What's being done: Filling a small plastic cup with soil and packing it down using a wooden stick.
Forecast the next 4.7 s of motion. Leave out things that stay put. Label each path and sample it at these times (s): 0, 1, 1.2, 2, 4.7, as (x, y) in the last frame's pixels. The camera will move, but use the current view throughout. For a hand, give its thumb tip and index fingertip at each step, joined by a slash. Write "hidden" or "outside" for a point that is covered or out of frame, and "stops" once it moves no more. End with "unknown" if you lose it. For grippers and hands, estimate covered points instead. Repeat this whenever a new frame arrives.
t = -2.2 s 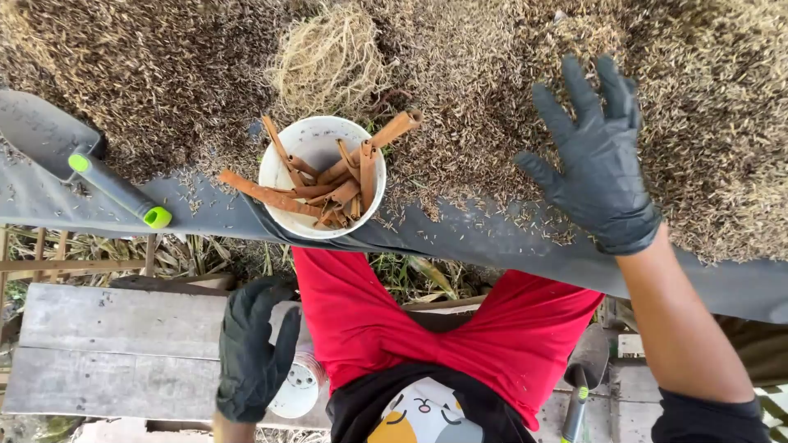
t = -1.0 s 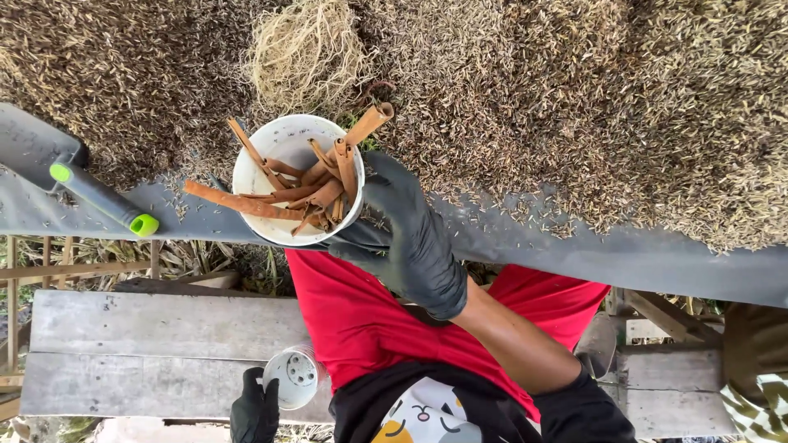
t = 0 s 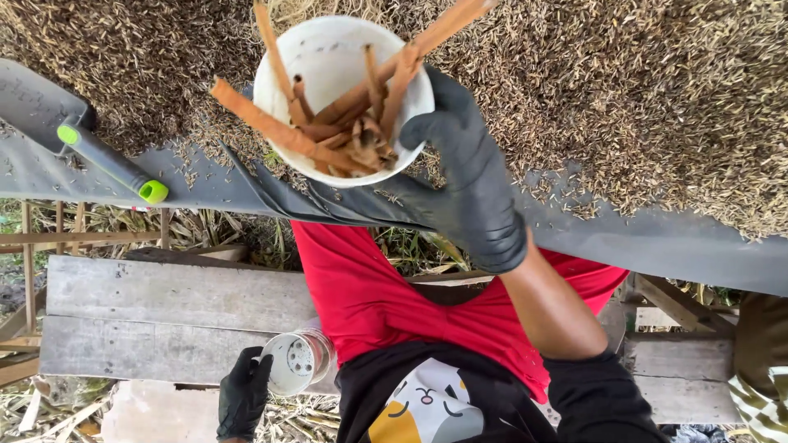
white tub of cinnamon sticks: (343, 102) (349, 162) (337, 159) (292, 137) (285, 128)
thin wooden stick: (372, 84) (370, 139) (360, 139) (317, 118) (314, 111)
left hand: (269, 359)/(266, 356) (232, 228)/(254, 232) (234, 205)/(257, 222) (322, 192)/(302, 149) (274, 309)/(244, 281)
right hand: (385, 164)/(405, 138) (389, 217)/(397, 184) (372, 215)/(383, 178) (324, 195)/(326, 149) unknown

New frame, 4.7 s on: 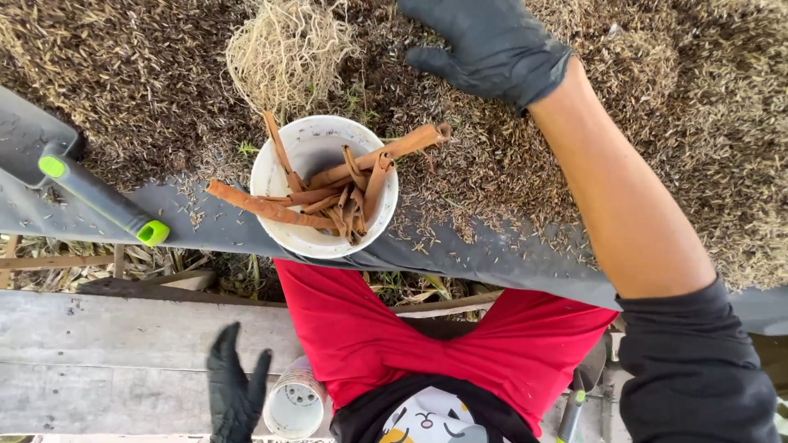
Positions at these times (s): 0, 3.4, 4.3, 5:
small white plastic cup with drainage holes: (294, 409) (375, 341) (482, 255) (508, 273)
left hand: (267, 355)/(233, 324) (404, 377)/(353, 293) (511, 285)/(481, 223) (526, 310)/(512, 233)

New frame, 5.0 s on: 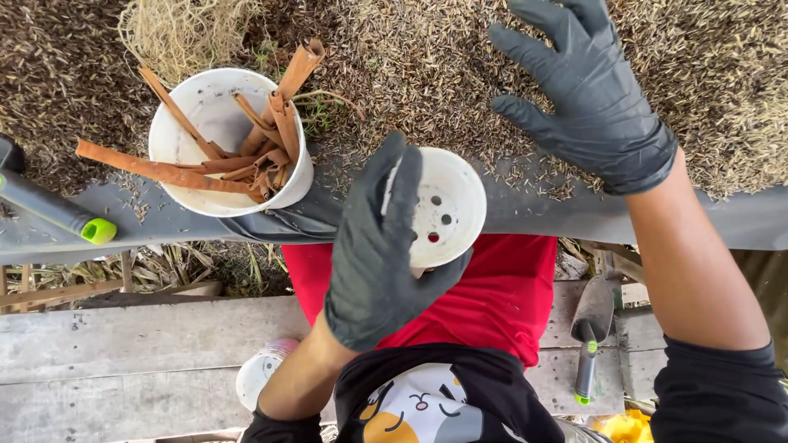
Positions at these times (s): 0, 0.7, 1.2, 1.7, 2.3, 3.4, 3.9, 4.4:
small white plastic cup with drainage holes: (432, 207) (413, 162) stops
left hand: (466, 246)/(409, 153) (458, 200)/(389, 124) (498, 310)/(486, 287) (472, 288)/(470, 280) (524, 316)/(528, 301) (519, 263)/(522, 233) (455, 250)/(454, 229) (455, 301)/(467, 283)
right hand: (492, 96)/(494, 30) (477, 109)/(466, 45) (491, 109)/(484, 51) (534, 109)/(538, 52) (537, 120)/(541, 68) (532, 123)/(536, 67) unknown

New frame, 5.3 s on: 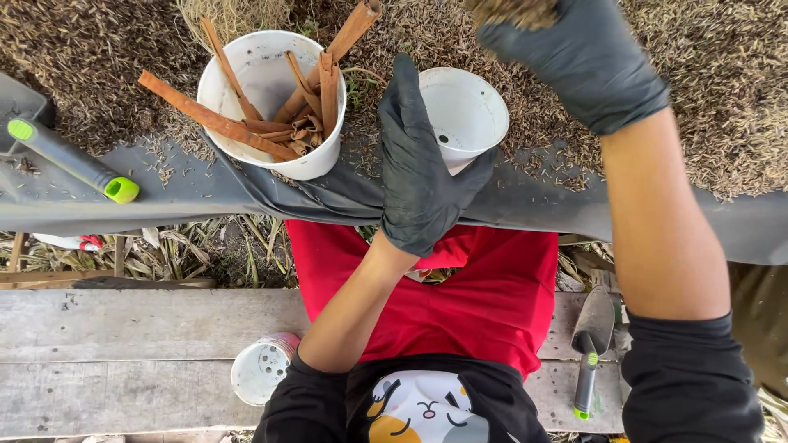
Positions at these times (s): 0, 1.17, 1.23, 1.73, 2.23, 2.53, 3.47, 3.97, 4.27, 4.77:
left hand: (498, 143)/(399, 67) (488, 155)/(406, 91) (488, 157)/(407, 91) (489, 158)/(413, 90) (486, 157)/(411, 90) (484, 156)/(409, 89) (482, 158)/(405, 94) (481, 157)/(406, 95) (479, 158)/(405, 94) (481, 159)/(397, 94)

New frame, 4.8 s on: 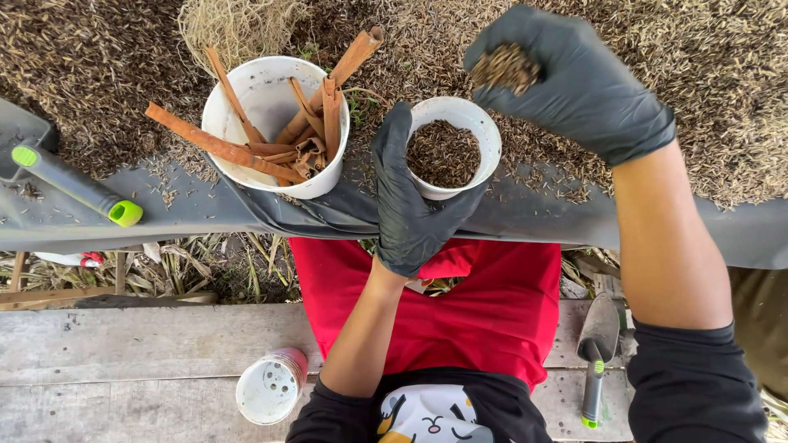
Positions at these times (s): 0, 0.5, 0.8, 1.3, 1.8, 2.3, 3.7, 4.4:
small white plastic cup with drainage holes: (449, 146) (445, 153) (443, 153) (449, 146) (449, 147) (446, 148) (464, 152) (462, 153)
left hand: (483, 177)/(399, 117) (484, 178)/(402, 109) (483, 180)/(394, 112) (483, 176)/(398, 114) (482, 180)/(410, 120) (484, 180)/(431, 156) (493, 187)/(418, 118) (490, 188)/(412, 117)
right hand: (479, 89)/(468, 60) (435, 161)/(408, 132) (428, 179)/(402, 146) (472, 130)/(431, 97) (459, 152)/(445, 140) (469, 150)/(459, 144) (497, 128)/(454, 128) (484, 162)/(441, 130)

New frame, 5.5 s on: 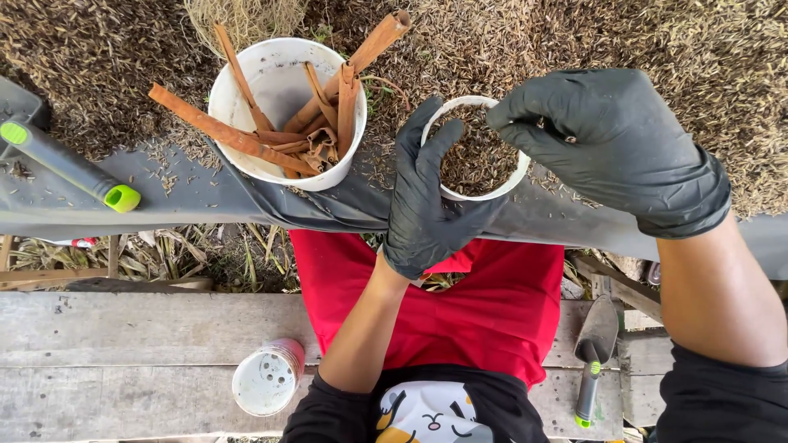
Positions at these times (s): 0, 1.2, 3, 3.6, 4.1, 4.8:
thin wooden stick: (321, 96) hidden (540, 110) (519, 166) (632, 120) (521, 132)
left hand: (501, 191)/(457, 124) (489, 195)/(446, 120) (477, 199)/(448, 132) (460, 201)/(466, 184) (496, 202)/(437, 130) (489, 200)/(447, 133)

